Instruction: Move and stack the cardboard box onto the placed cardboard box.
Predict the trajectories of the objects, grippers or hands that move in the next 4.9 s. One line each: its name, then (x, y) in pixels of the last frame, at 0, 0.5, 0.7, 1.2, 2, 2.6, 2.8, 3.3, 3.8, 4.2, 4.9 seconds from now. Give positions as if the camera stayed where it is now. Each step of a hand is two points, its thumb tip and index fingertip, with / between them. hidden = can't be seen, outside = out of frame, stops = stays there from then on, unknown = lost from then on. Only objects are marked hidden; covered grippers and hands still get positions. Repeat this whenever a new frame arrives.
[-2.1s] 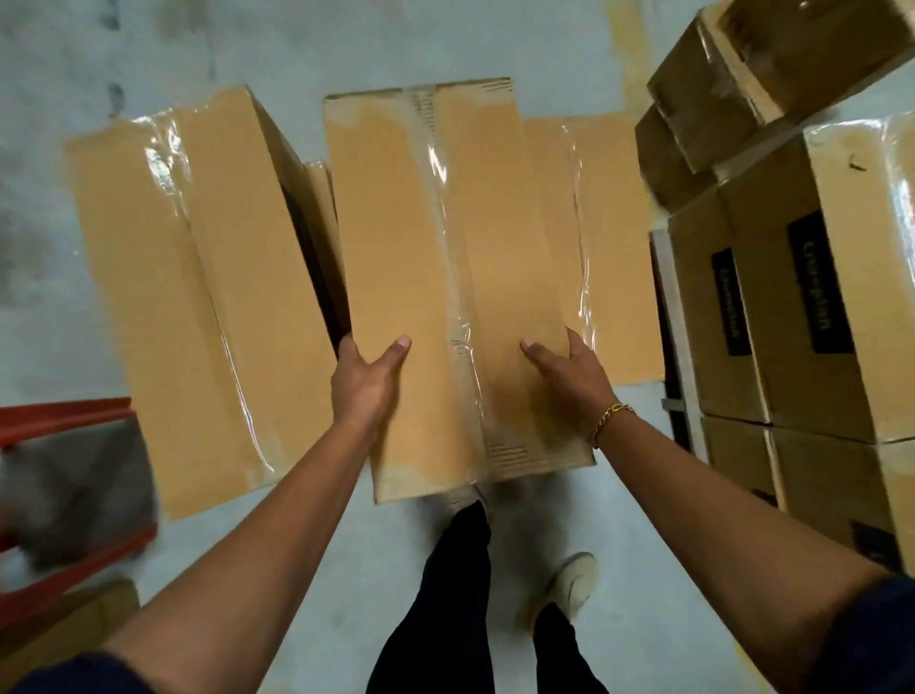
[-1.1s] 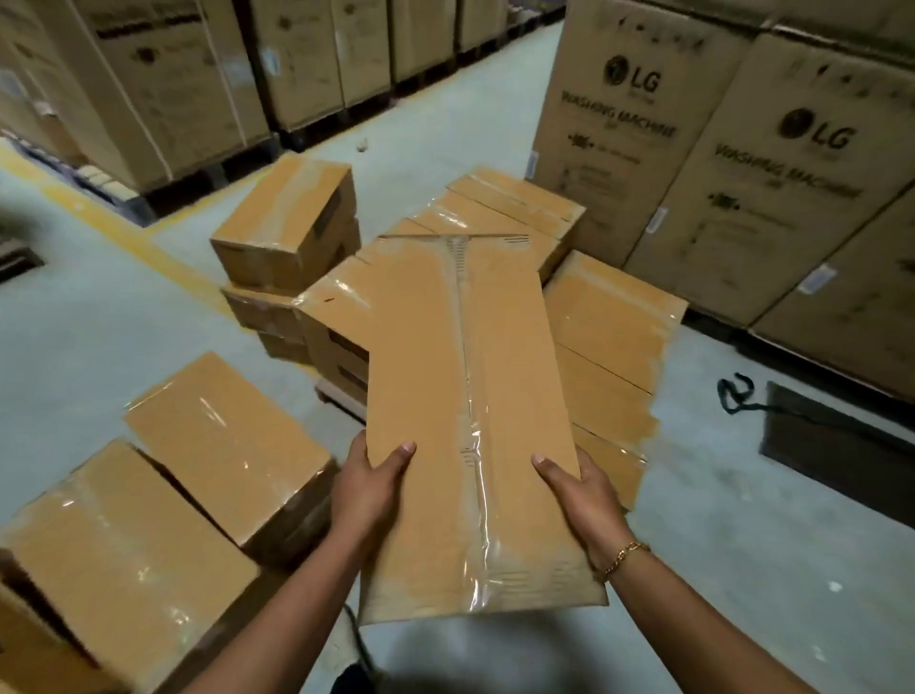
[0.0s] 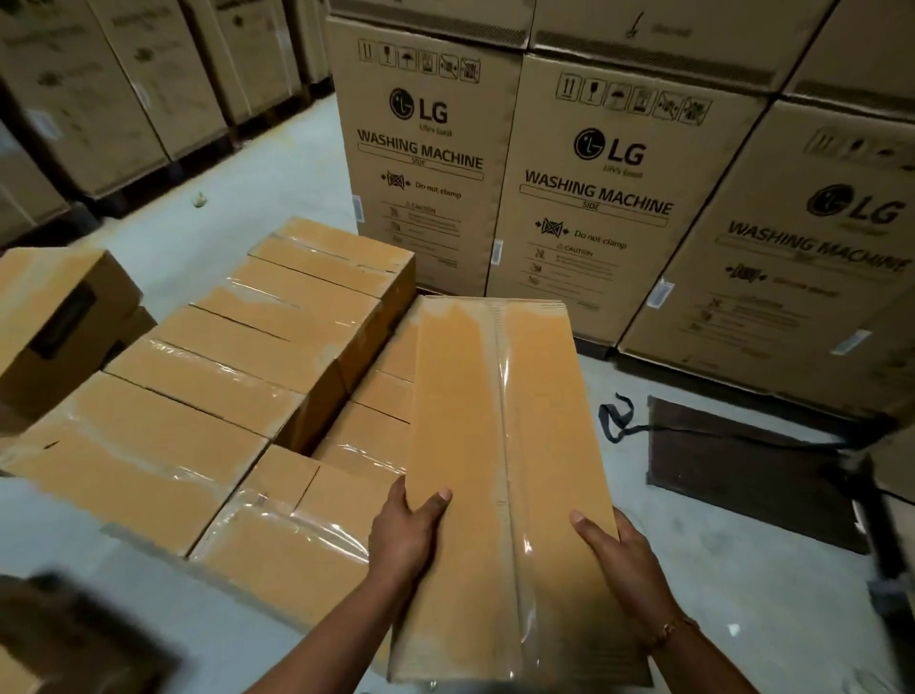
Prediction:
taped brown cardboard box: (508, 484) (538, 414) (513, 405) (472, 398) (432, 429) (429, 430) (429, 431) (419, 434) (410, 430) stops
left hand: (447, 484)/(417, 472) (498, 460)/(462, 466) (486, 449)/(459, 455) (464, 446)/(442, 449) (446, 479)/(431, 493) (469, 499)/(476, 506) (490, 508)/(514, 530) (482, 506)/(490, 520) (469, 499)/(475, 508) (465, 499)/(469, 507) (468, 509)/(472, 515)
right hand: (575, 511)/(591, 503) (594, 410)/(594, 407) (562, 390)/(560, 389) (506, 376)/(506, 377) (472, 409)/(470, 408) (464, 419)/(461, 414) (458, 415)/(457, 411) (447, 415)/(448, 409) (437, 410)/(439, 405) stops

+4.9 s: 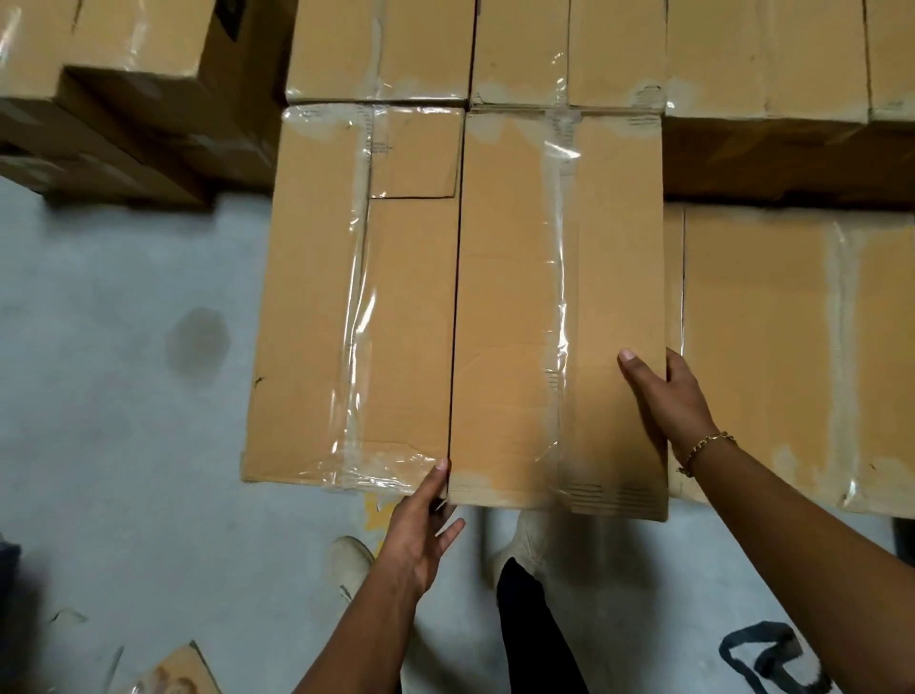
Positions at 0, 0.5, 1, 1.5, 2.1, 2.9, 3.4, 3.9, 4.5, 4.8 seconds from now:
taped brown cardboard box: (560, 310) (547, 295) stops
left hand: (452, 466)/(457, 471) (242, 499)/(214, 488) outside outside outside outside outside outside outside outside
right hand: (625, 349)/(652, 343) (551, 364)/(594, 318) outside outside outside outside outside outside outside outside

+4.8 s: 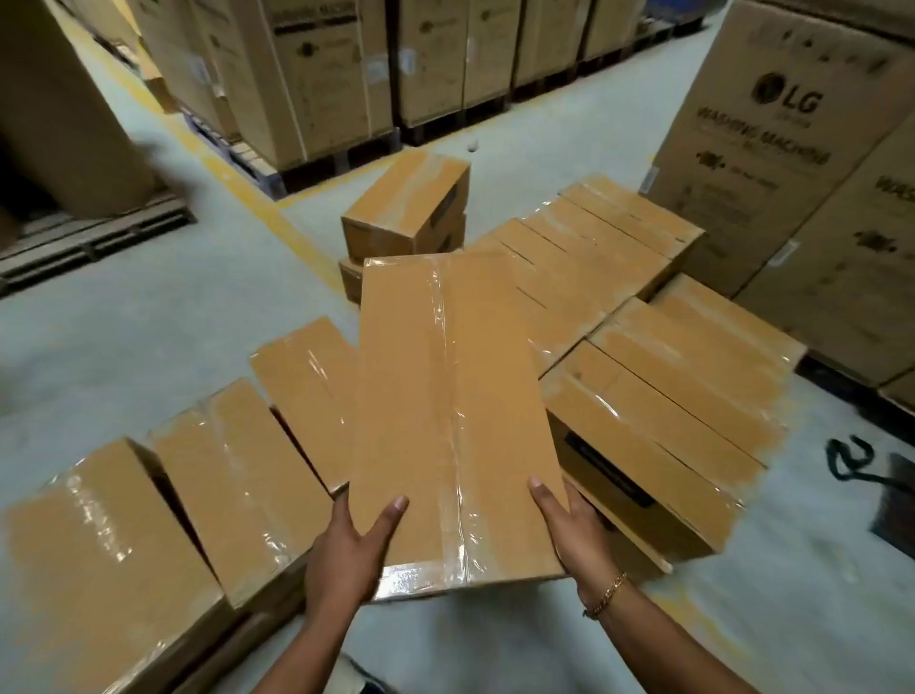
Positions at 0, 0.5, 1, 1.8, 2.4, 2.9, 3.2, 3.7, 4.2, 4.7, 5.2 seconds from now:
taped brown cardboard box: (452, 422) (737, 458) (912, 452) outside outside (842, 289) (796, 309) (757, 330) (747, 340) (744, 341) (727, 336)
left hand: (400, 494)/(342, 484) (719, 483)/(648, 467) (894, 437)/(805, 429) outside outside/(885, 328) (892, 300)/(852, 322) (857, 323)/(823, 346) (820, 355)/(793, 370) (822, 376)/(799, 392) (827, 392)/(820, 409) (807, 389)/(801, 407)
right hand: (535, 479)/(535, 475) (846, 548)/(829, 551) outside outside outside outside/(905, 281) (875, 300)/(859, 293) (838, 323)/(816, 323) (825, 339)/(807, 335) (808, 329)/(790, 331) (791, 326)/(775, 329)

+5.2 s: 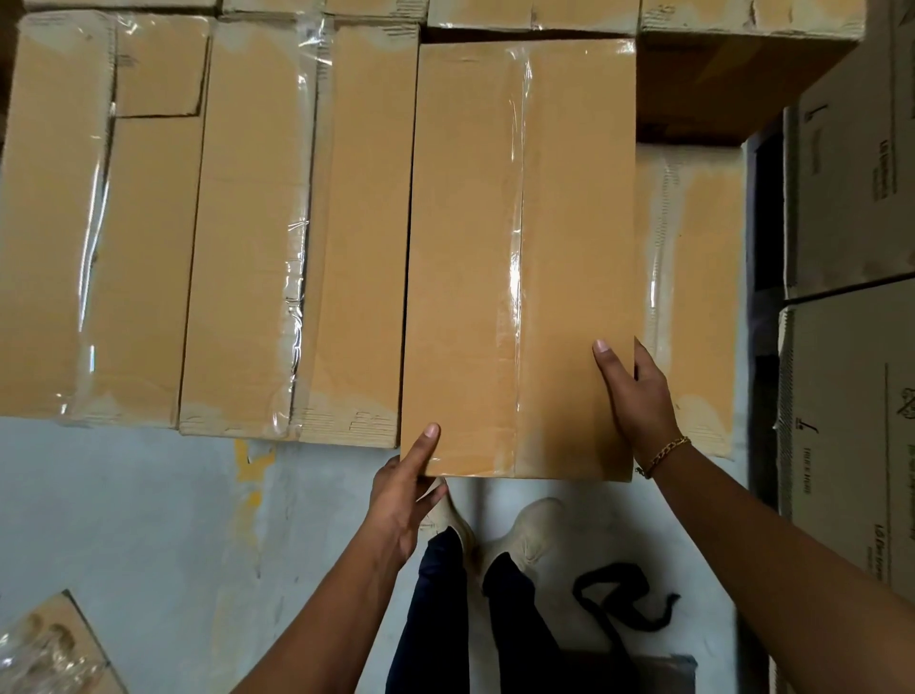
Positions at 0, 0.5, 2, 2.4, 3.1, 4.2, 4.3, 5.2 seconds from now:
left hand: (437, 432)/(439, 448) (433, 411)/(436, 422) (435, 408)/(438, 424) (433, 406)/(436, 425) (432, 407)/(432, 430) (184, 610)/(106, 492) outside unknown
right hand: (601, 338)/(611, 329) (596, 325)/(613, 320) (601, 332)/(609, 319) (602, 329)/(610, 319) (599, 326)/(623, 323) (588, 530)/(637, 351) (531, 589)/(585, 346) unknown

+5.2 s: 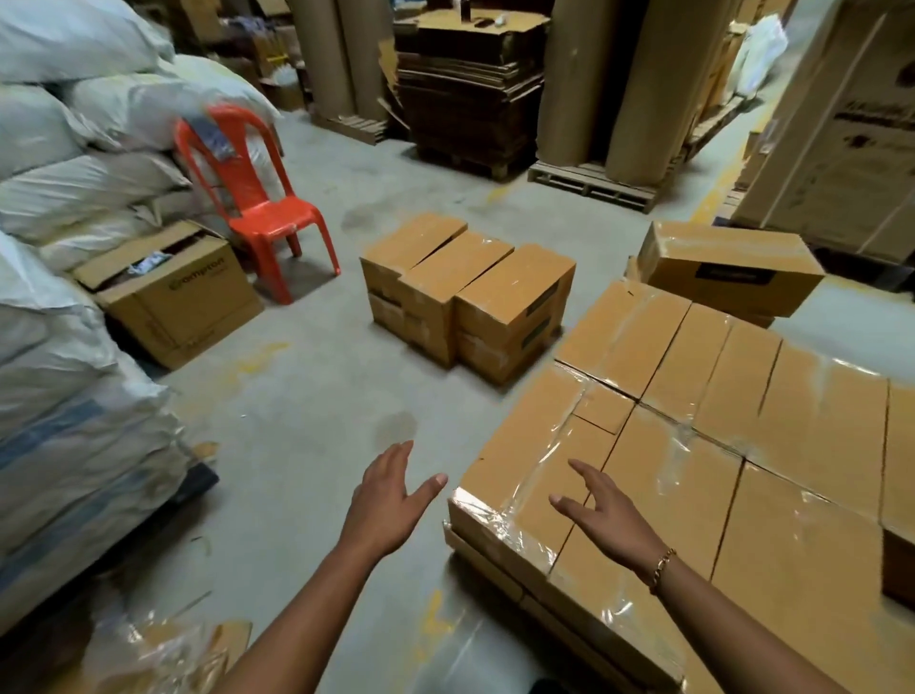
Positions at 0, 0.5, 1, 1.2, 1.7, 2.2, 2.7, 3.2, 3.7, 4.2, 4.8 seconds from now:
taped brown cardboard box: (516, 291) (516, 291) (516, 291) (516, 291) (516, 291) (516, 291) (519, 287) (520, 293) (544, 250) (557, 246) (486, 393)
left hand: (439, 470)/(408, 436) (374, 366)/(360, 355) (362, 291)/(357, 288) (374, 264)/(372, 262) (438, 234)/(437, 236) (474, 233)/(469, 242) (496, 262)/(486, 270) (500, 269)/(489, 275) (512, 213)/(518, 211) (533, 189)/(546, 193) (470, 303)/(504, 322)
right hand: (552, 495)/(567, 456) (466, 377)/(480, 363) (436, 301)/(453, 301) (430, 283)/(448, 285) (471, 257)/(486, 264) (501, 255)/(510, 268) (518, 289)/(528, 299) (520, 292)/(527, 302) (534, 245)/(547, 251) (529, 219)/(551, 247) (415, 369)/(429, 387)

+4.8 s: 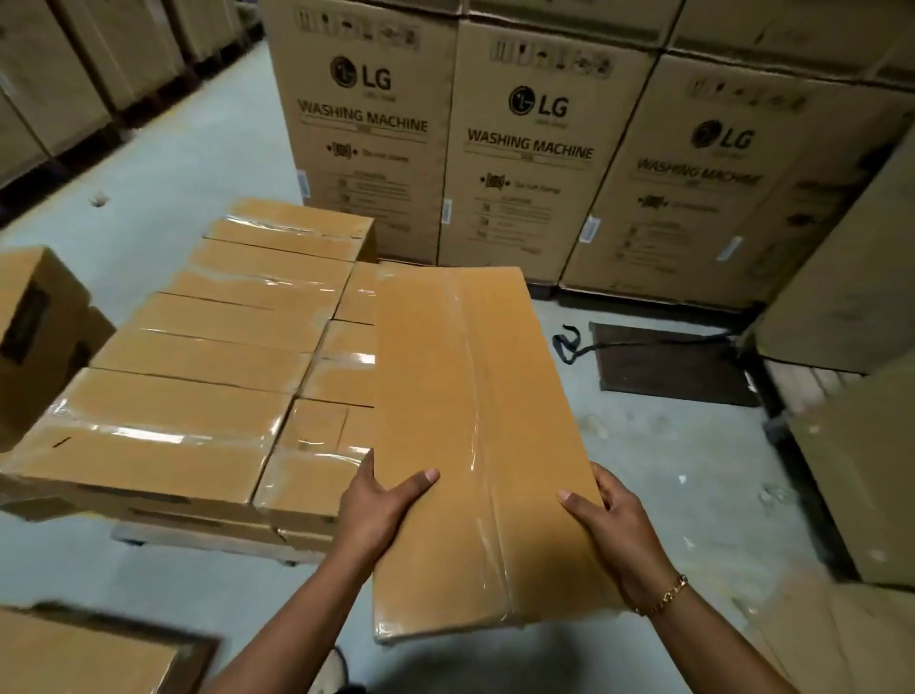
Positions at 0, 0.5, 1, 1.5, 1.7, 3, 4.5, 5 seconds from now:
taped brown cardboard box: (483, 446) (588, 375) (635, 305) (614, 237) (579, 216) (447, 267) (434, 267) (430, 267)
left hand: (436, 469)/(394, 452) (569, 368)/(525, 357) (634, 287)/(602, 283) (623, 223)/(590, 230) (582, 211)/(559, 211) (475, 257)/(458, 271) (497, 273)/(502, 286) (493, 274)/(499, 288)
right hand: (562, 491)/(567, 464) (666, 396)/(670, 387) (699, 313)/(697, 317) (675, 223)/(672, 218) (630, 195)/(627, 191) (483, 237)/(473, 236) (464, 234)/(458, 240) (460, 236)/(455, 241)

